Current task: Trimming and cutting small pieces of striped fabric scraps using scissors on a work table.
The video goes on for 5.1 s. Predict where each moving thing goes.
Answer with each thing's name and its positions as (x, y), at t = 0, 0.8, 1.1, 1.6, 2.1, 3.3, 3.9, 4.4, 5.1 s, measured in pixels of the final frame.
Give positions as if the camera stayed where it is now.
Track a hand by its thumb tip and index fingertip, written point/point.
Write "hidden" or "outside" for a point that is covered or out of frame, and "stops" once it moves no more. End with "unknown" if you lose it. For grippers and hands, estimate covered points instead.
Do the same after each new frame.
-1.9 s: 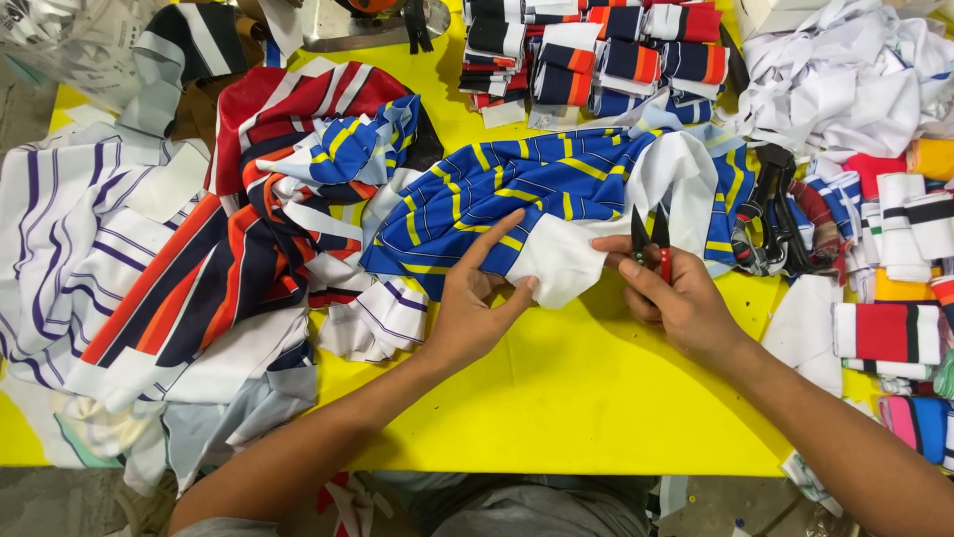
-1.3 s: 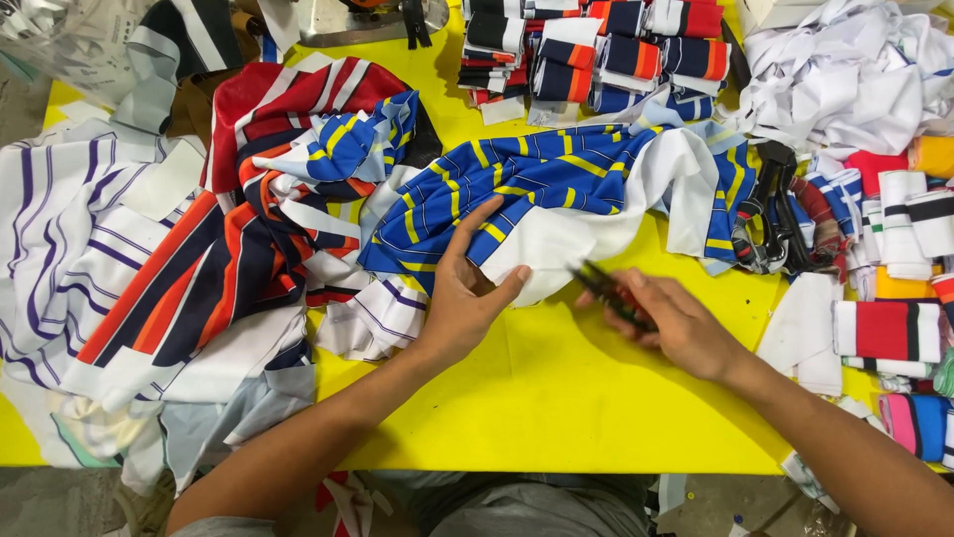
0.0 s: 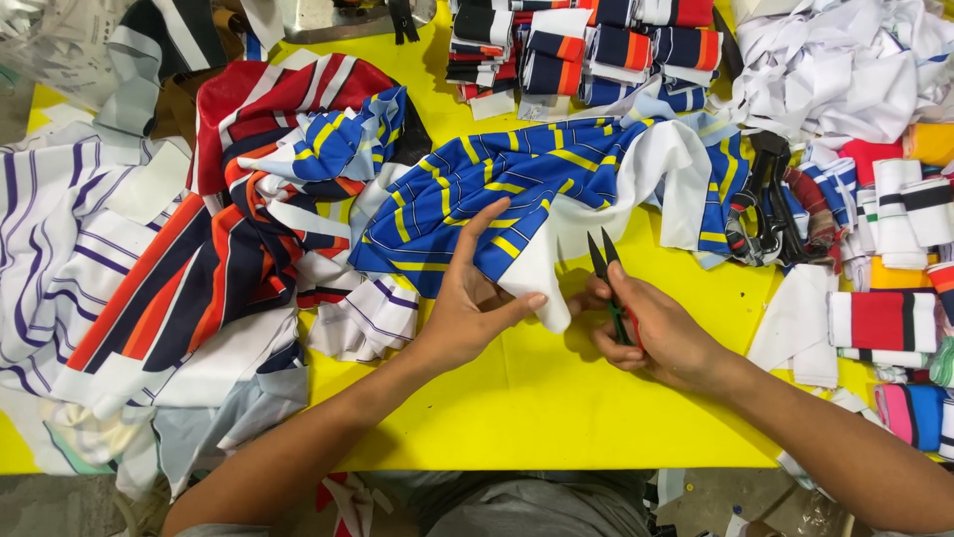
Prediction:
thread snips with red and green handles: (614, 288) (658, 266) (650, 268) (595, 310) (591, 304) stops
left hand: (559, 300)/(512, 194) (551, 305)/(556, 266) (531, 291)/(535, 242) (536, 284)/(508, 211) (543, 305)/(506, 211) (537, 304)/(489, 205) (529, 294)/(476, 201) (534, 302)/(479, 204) (544, 315)/(489, 213)
right hand: (614, 258)/(584, 298) (592, 282)/(632, 277) (592, 280)/(619, 281) (597, 288)/(581, 331) (589, 281)/(599, 333) (580, 283)/(595, 335) (580, 281)/(596, 332) (582, 283)/(599, 335) (586, 295)/(597, 337)

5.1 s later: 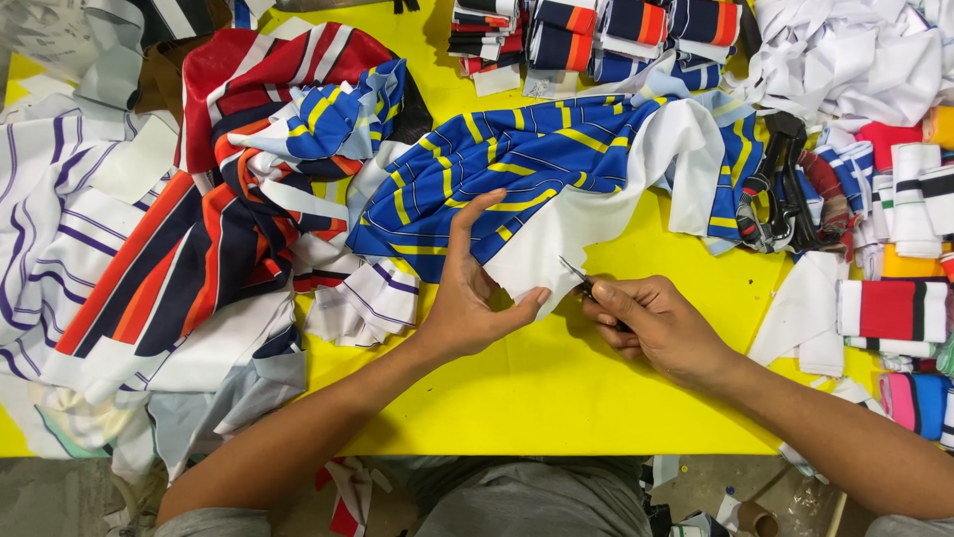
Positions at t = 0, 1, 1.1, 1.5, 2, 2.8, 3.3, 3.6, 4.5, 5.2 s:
left hand: (551, 300)/(495, 193) (547, 299)/(489, 192) (549, 301)/(489, 193) (552, 306)/(495, 196) (550, 305)/(493, 195) (553, 315)/(501, 206) (552, 310)/(495, 202) (554, 316)/(501, 206) (555, 322)/(509, 213) (559, 331)/(521, 224)
right hand: (594, 280)/(605, 324) (597, 291)/(566, 286) (597, 290)/(566, 288) (595, 289)/(566, 302) (595, 288)/(579, 316) (595, 291)/(565, 303) (594, 290)/(561, 291) (596, 289)/(569, 307) (594, 287)/(562, 293) (591, 287)/(566, 306)

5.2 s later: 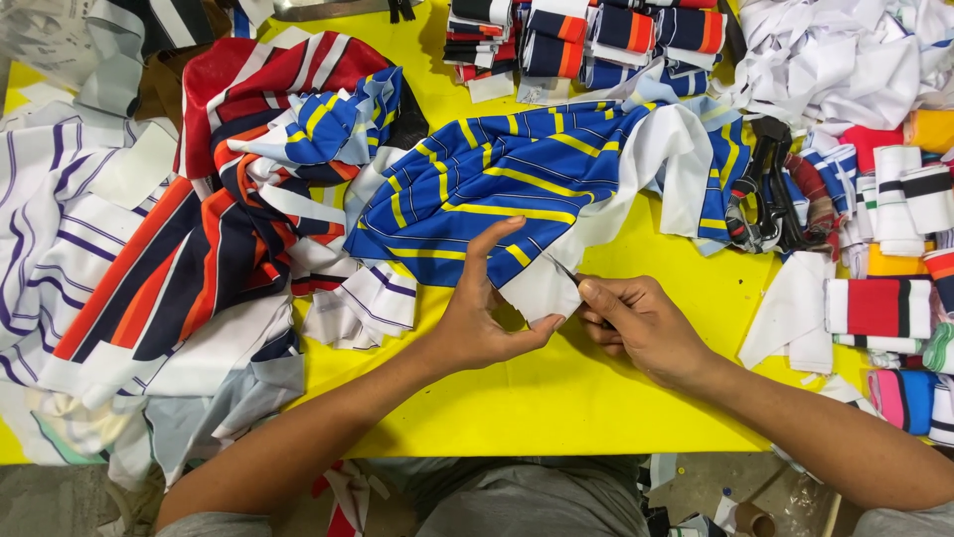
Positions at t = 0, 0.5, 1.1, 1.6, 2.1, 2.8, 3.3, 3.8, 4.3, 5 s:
left hand: (554, 331)/(515, 227) (557, 333)/(522, 228) (541, 284)/(502, 209) (546, 292)/(502, 220) (540, 283)/(493, 210) (544, 288)/(493, 219) (544, 294)/(486, 226) (542, 289)/(481, 221) (544, 293)/(484, 224) (550, 305)/(496, 230)
right hand: (584, 288)/(561, 307) (582, 285)/(568, 318) (586, 285)/(554, 278) (585, 286)/(552, 279) (582, 287)/(548, 284) (582, 285)/(554, 303) (582, 292)/(550, 289) (582, 292)/(551, 281) (581, 291)/(549, 298) (579, 291)/(549, 293)

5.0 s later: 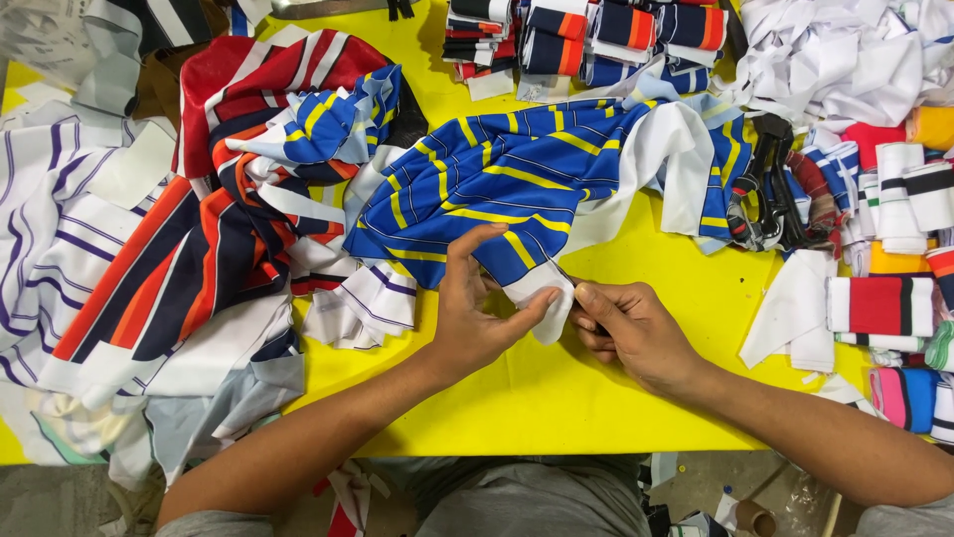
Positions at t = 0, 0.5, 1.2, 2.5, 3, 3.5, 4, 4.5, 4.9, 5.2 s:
left hand: (550, 304)/(495, 230) (533, 274)/(482, 216) (545, 289)/(484, 217) (545, 291)/(501, 232) (545, 288)/(526, 246) (543, 292)/(520, 245) (545, 296)/(524, 247) (543, 294)/(521, 247) (538, 276)/(523, 241) (537, 280)/(519, 240)
right hand: (579, 291)/(549, 292) (581, 288)/(550, 285) (582, 286)/(551, 297) (581, 285)/(563, 317) (583, 286)/(576, 324) (578, 282)/(577, 323) (579, 290)/(549, 290) (581, 288)/(551, 302) (581, 284)/(558, 308) (580, 288)/(547, 290)

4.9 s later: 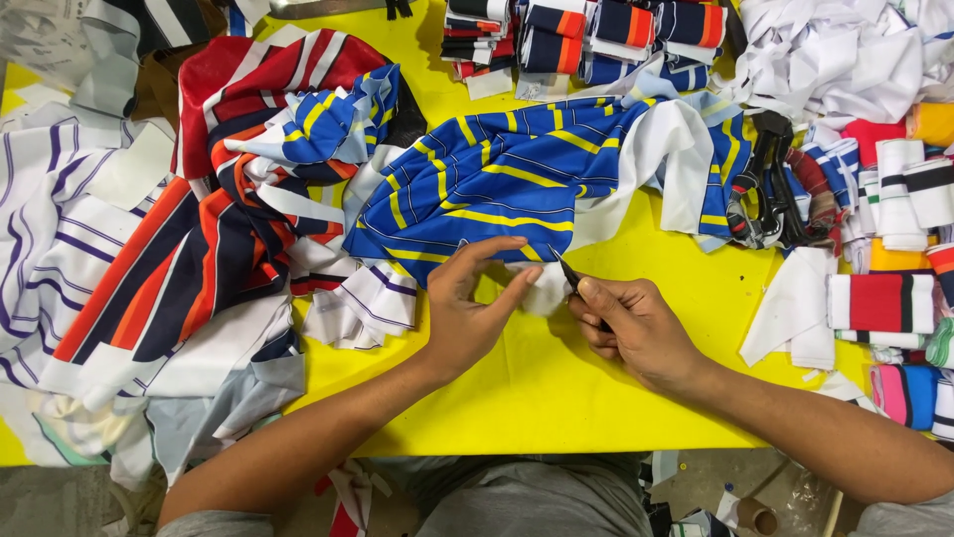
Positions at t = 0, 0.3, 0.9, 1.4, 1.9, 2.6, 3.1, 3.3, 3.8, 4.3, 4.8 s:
left hand: (538, 274)/(523, 240) (537, 278)/(519, 239) (544, 290)/(524, 243) (547, 295)/(525, 247) (549, 298)/(530, 249) (530, 271)/(516, 229) (532, 272)/(511, 243) (540, 284)/(522, 247) (541, 282)/(518, 242) (542, 289)/(517, 239) (544, 295)/(519, 243)
right hand: (581, 282)/(558, 306) (580, 286)/(547, 288) (582, 286)/(549, 289) (584, 285)/(567, 320) (582, 282)/(572, 322) (582, 284)/(552, 297) (583, 280)/(551, 295) (584, 282)/(566, 313) (579, 277)/(584, 325) stops

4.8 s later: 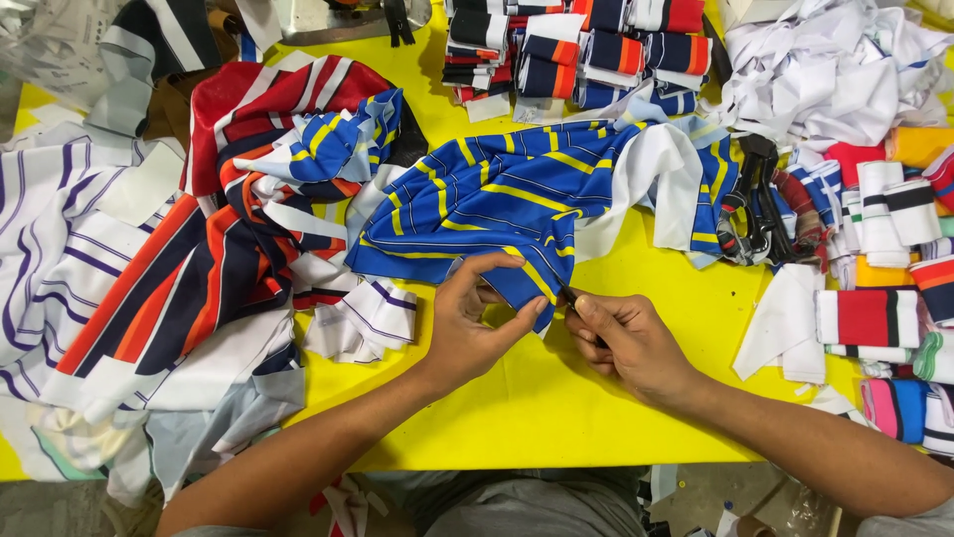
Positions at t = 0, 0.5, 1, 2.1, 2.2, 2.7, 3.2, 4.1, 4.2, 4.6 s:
left hand: (541, 309)/(517, 259) (539, 305)/(513, 255) (543, 308)/(519, 257) (546, 313)/(523, 262) (546, 314)/(523, 264) (548, 321)/(528, 266) (552, 322)/(532, 267) (553, 325)/(535, 267) stops

